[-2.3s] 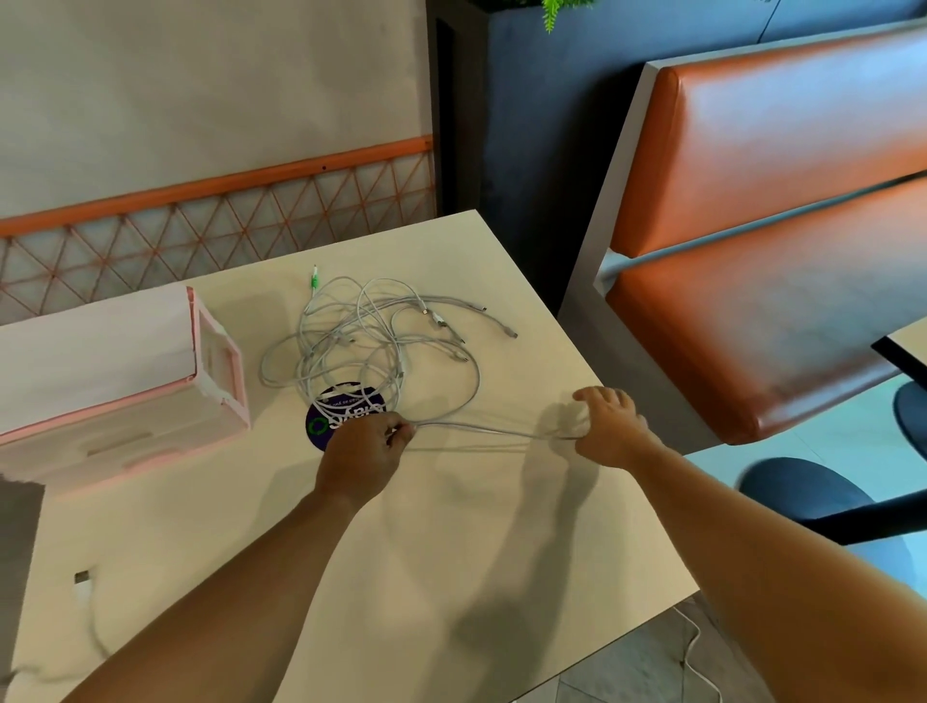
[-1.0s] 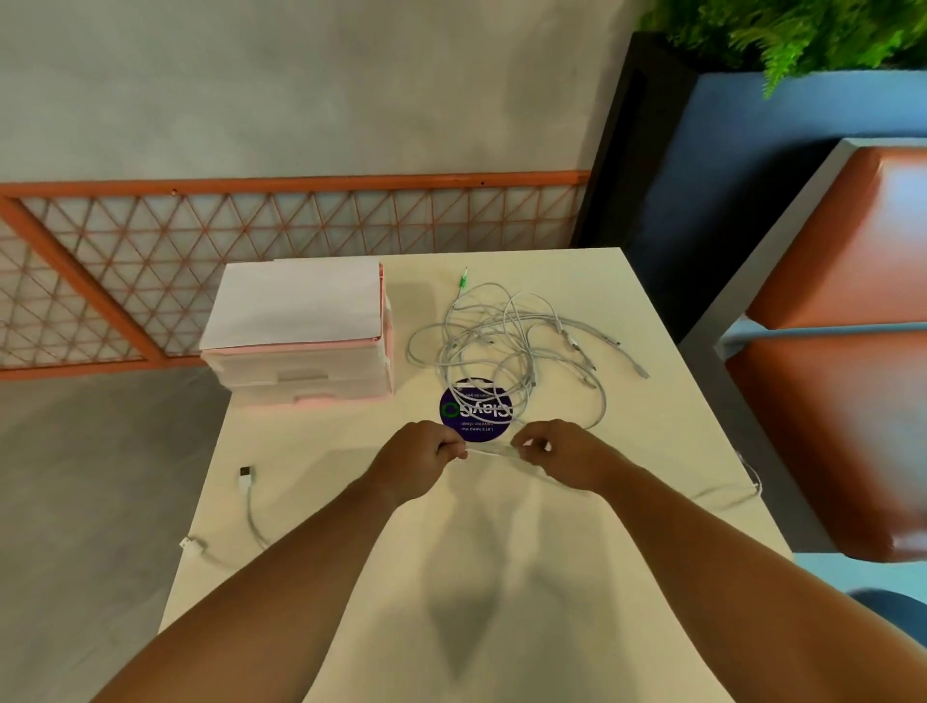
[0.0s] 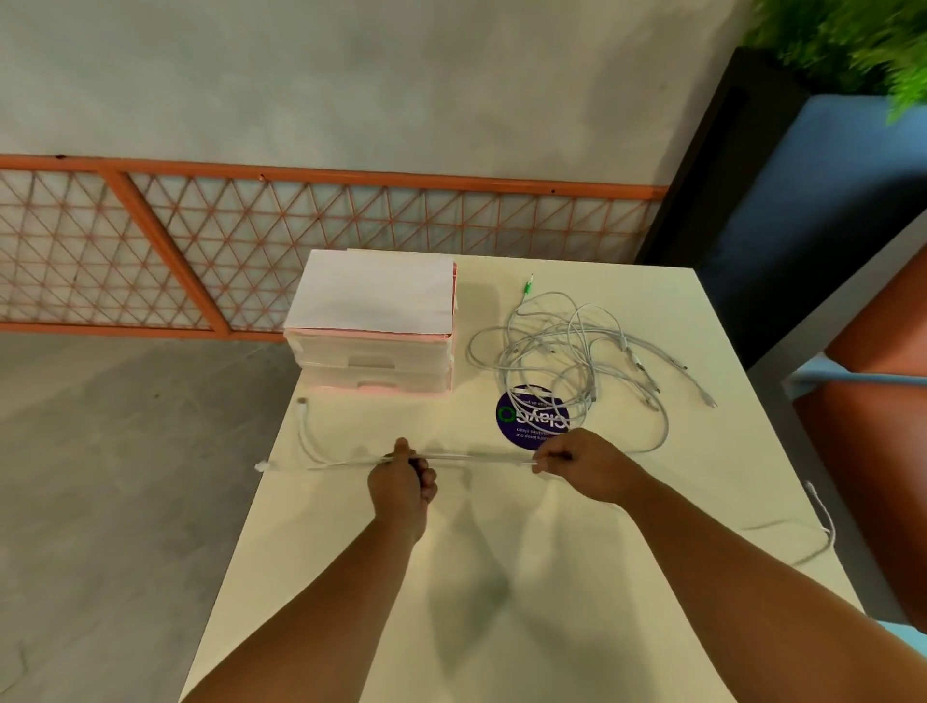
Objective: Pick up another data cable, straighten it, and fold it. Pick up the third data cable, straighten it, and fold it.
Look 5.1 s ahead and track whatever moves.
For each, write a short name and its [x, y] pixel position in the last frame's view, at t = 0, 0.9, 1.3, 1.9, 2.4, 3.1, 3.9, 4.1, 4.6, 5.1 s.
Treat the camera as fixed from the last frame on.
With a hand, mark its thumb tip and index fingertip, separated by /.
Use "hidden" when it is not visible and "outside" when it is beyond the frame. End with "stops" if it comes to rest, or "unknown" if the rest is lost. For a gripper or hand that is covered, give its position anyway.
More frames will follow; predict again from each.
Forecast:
bundle of white data cables: [507, 458] [492, 499] [511, 505] [543, 536] [555, 531] [569, 520] [563, 518] [545, 521] [547, 533] [554, 530]
white data cable with green tag: [547, 345] [547, 345] [547, 345] [547, 345] [557, 349] [577, 316] [579, 304] [553, 332] [564, 327] [563, 332]
left hand: [409, 445]/[418, 456] [324, 426]/[343, 431] [356, 392]/[382, 394] [450, 384]/[454, 402] [464, 380]/[461, 396] [476, 362]/[472, 383] [465, 350]/[469, 376] [462, 350]/[470, 373] [475, 364]/[492, 374] [477, 352]/[486, 370]
right hand: [538, 461]/[531, 468] [513, 495]/[507, 513] [530, 515]/[524, 522] [639, 372]/[627, 378] [630, 365]/[638, 359] [706, 207]/[699, 206] [618, 129]/[612, 118] [536, 275]/[534, 281] [489, 367]/[492, 370] [495, 391]/[507, 402]

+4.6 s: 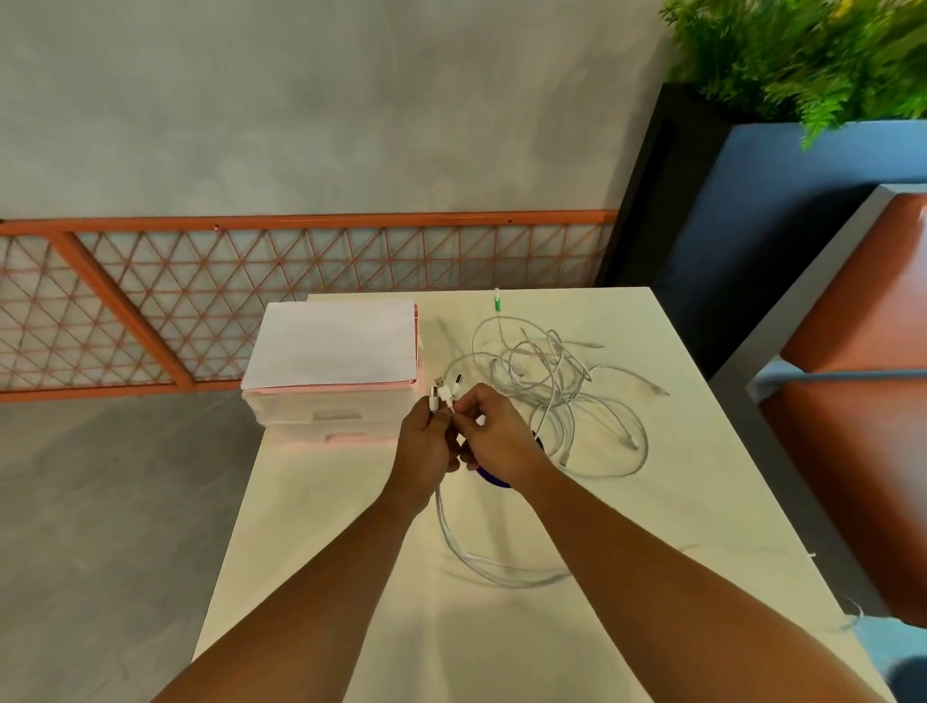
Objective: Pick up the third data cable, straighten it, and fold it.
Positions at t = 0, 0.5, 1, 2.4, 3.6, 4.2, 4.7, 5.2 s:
bundle of white data cables: [529, 583] [536, 578] [546, 562] [558, 552] [551, 536] [560, 548] stops
white data cable with green tag: [529, 362] [529, 367] [536, 374] [562, 353] [502, 376] [544, 367] [566, 333] [577, 349]
left hand: [442, 411]/[459, 420] [443, 398]/[453, 415] [432, 383]/[442, 410] [430, 408]/[428, 434] [467, 357]/[484, 375] [481, 396]/[486, 417] [469, 386]/[473, 407] [459, 393]/[466, 411]
right hand: [456, 412]/[459, 415] [464, 437]/[478, 446] [576, 430]/[574, 391] [577, 274]/[561, 265] [489, 390]/[490, 382] [544, 355]/[534, 355] [589, 296]/[579, 300] [595, 289]/[585, 277]

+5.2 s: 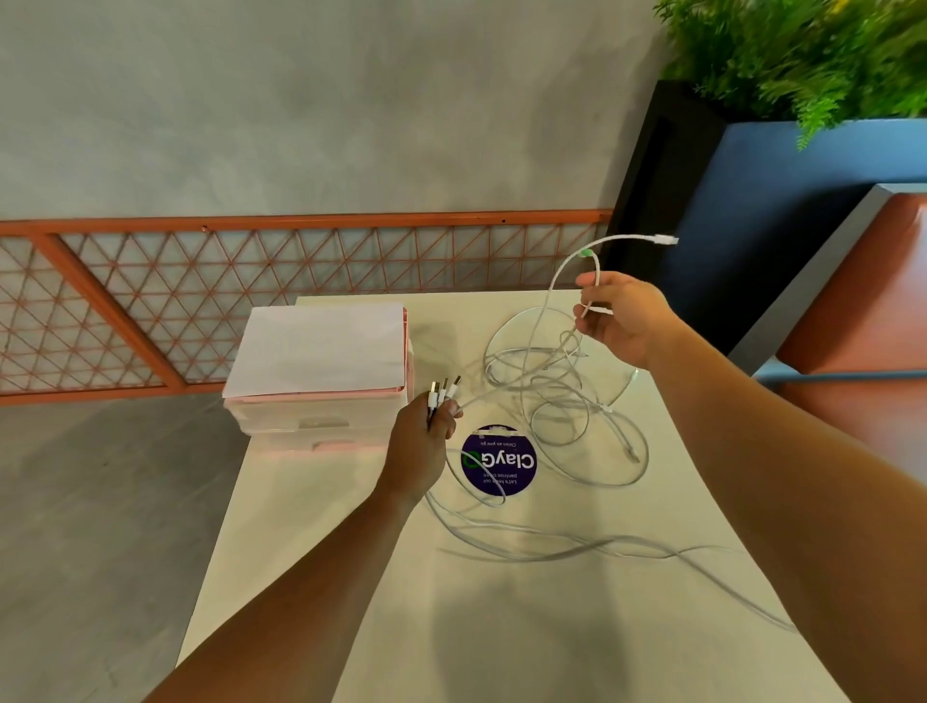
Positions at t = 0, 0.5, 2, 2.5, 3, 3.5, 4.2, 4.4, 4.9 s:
bundle of white data cables: [550, 555] [548, 560] [505, 574] [512, 543] [509, 575] [509, 579] [523, 577] [524, 576] [531, 571]
white data cable with green tag: [568, 355] [558, 403] [691, 558] [637, 534] [649, 575] [649, 591] [579, 580] [580, 580] [595, 577]
left hand: [447, 401]/[454, 419] [433, 410]/[445, 428] [397, 403]/[414, 425] [367, 410]/[372, 429] [352, 425]/[361, 449] [322, 468]/[324, 481] [290, 561]/[273, 565] [284, 575]/[266, 573] [398, 551]/[401, 557]
right hand: [587, 294]/[576, 281] [618, 337]/[609, 338] [405, 412]/[392, 446] [417, 489]/[410, 511] [425, 539]/[423, 566] [451, 543]/[436, 564] [434, 550]/[432, 561] [425, 556]/[425, 565] [423, 551]/[417, 549]

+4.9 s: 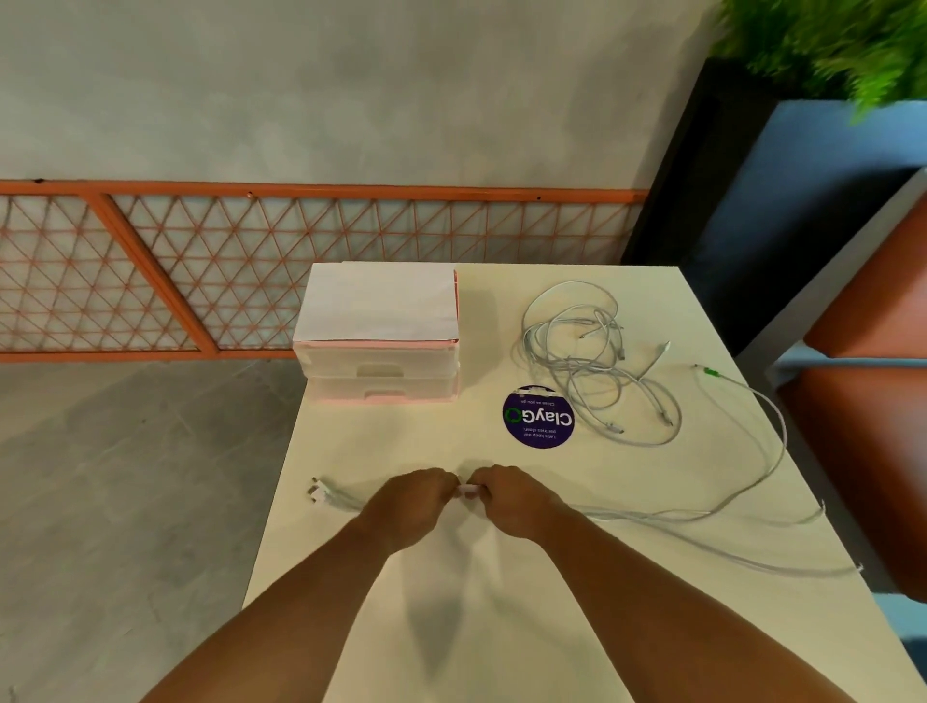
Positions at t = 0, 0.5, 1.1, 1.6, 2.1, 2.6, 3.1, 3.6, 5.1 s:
bundle of white data cables: [577, 510] [533, 492] [541, 488] [541, 487] [557, 490] [602, 482] [606, 475] [597, 474] [678, 461]
white data cable with green tag: [637, 516] [681, 545] [691, 550] [708, 557] [706, 526] [721, 520] [670, 499] [676, 483] hidden
left hand: [453, 487]/[454, 494] [445, 480]/[452, 487] [437, 471]/[442, 476] [432, 483]/[434, 491] [529, 485]/[515, 463] [591, 476]/[585, 487] [591, 468]/[587, 472] [569, 471]/[567, 487] [674, 460]/[674, 479]
right hand: [476, 487]/[468, 487] [554, 494]/[552, 510] [585, 496]/[583, 502] [616, 501]/[605, 511] [605, 492]/[596, 496] [625, 491]/[612, 494] [681, 503]/[671, 510] [714, 495]/[699, 500] [819, 504]/[809, 502]

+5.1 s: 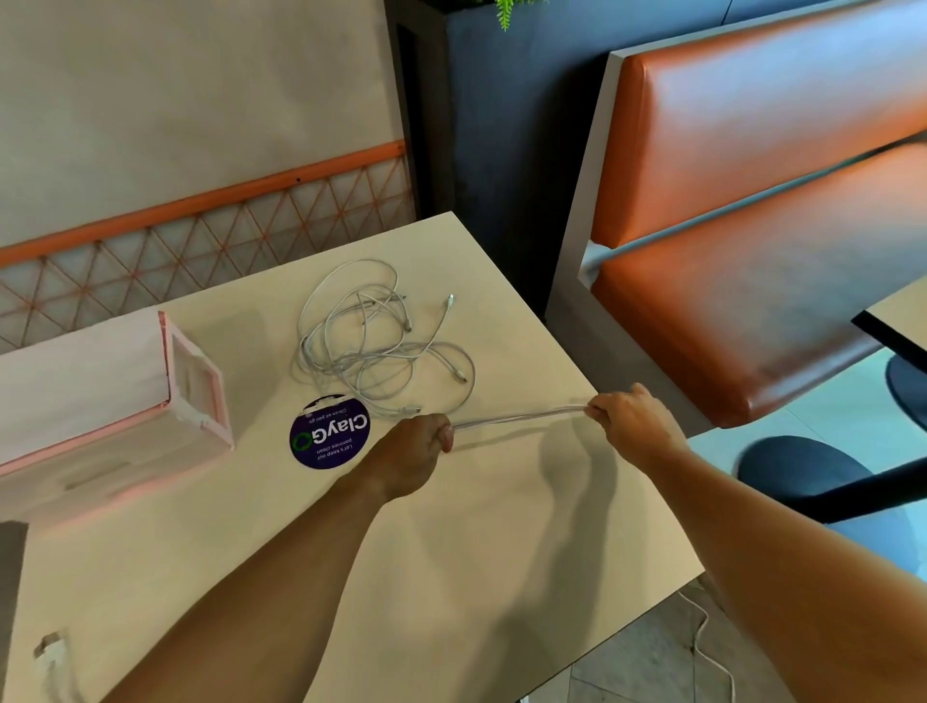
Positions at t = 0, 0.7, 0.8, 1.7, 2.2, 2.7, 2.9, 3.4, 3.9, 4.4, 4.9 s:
bundle of white data cables: [461, 425] [466, 436] [466, 434] [363, 464] [337, 486] [328, 503] [305, 487] [272, 522] [285, 531] [309, 530] [329, 597]
left hand: [446, 430]/[448, 451] [455, 434]/[458, 456] [457, 433]/[462, 452] [342, 457]/[357, 466] [340, 467]/[354, 480] [224, 524]/[241, 536] [217, 529]/[232, 537] [207, 526]/[225, 536] [145, 543]/[164, 543] [81, 566]/[104, 548] [194, 494]/[216, 503]
right hand: [591, 408]/[588, 407] [539, 443]/[533, 407] [495, 448]/[487, 421] [475, 438]/[484, 457] [367, 476]/[369, 491] [406, 478]/[425, 498] [354, 506]/[367, 508] [268, 521]/[279, 538] [297, 519]/[341, 522] [329, 519]/[368, 524] [214, 451]/[193, 433]

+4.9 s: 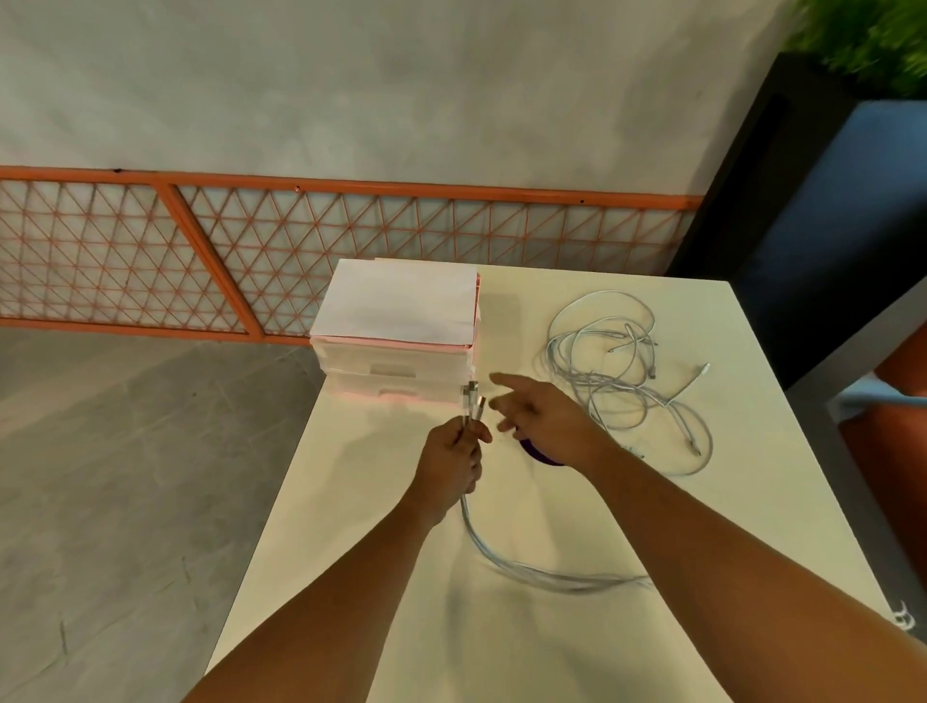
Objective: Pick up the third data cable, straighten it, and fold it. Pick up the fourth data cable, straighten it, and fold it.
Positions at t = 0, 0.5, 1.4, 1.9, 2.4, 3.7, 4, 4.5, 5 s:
bundle of white data cables: [543, 577] [540, 577] [555, 563] [579, 555] [582, 553] [574, 485] [576, 491] [564, 504] [569, 515]
white data cable: [627, 387] [627, 387] [627, 387] [636, 389] [620, 379] [628, 389] [627, 389] [613, 386] [585, 339]
left hand: [469, 427]/[485, 444] [485, 427]/[497, 444] [505, 402]/[514, 425] [489, 394]/[502, 407] [490, 391]/[505, 401] [442, 341]/[459, 351] [448, 345]/[466, 363] [457, 357]/[464, 379] [455, 371]/[455, 392]
right hand: [502, 403]/[489, 380] [488, 406]/[481, 397] [525, 374]/[526, 382] [672, 391]/[666, 405] [652, 340]/[652, 326] [537, 405]/[542, 424] [546, 420]/[549, 439] [557, 395]/[563, 393] [609, 294]/[602, 292]

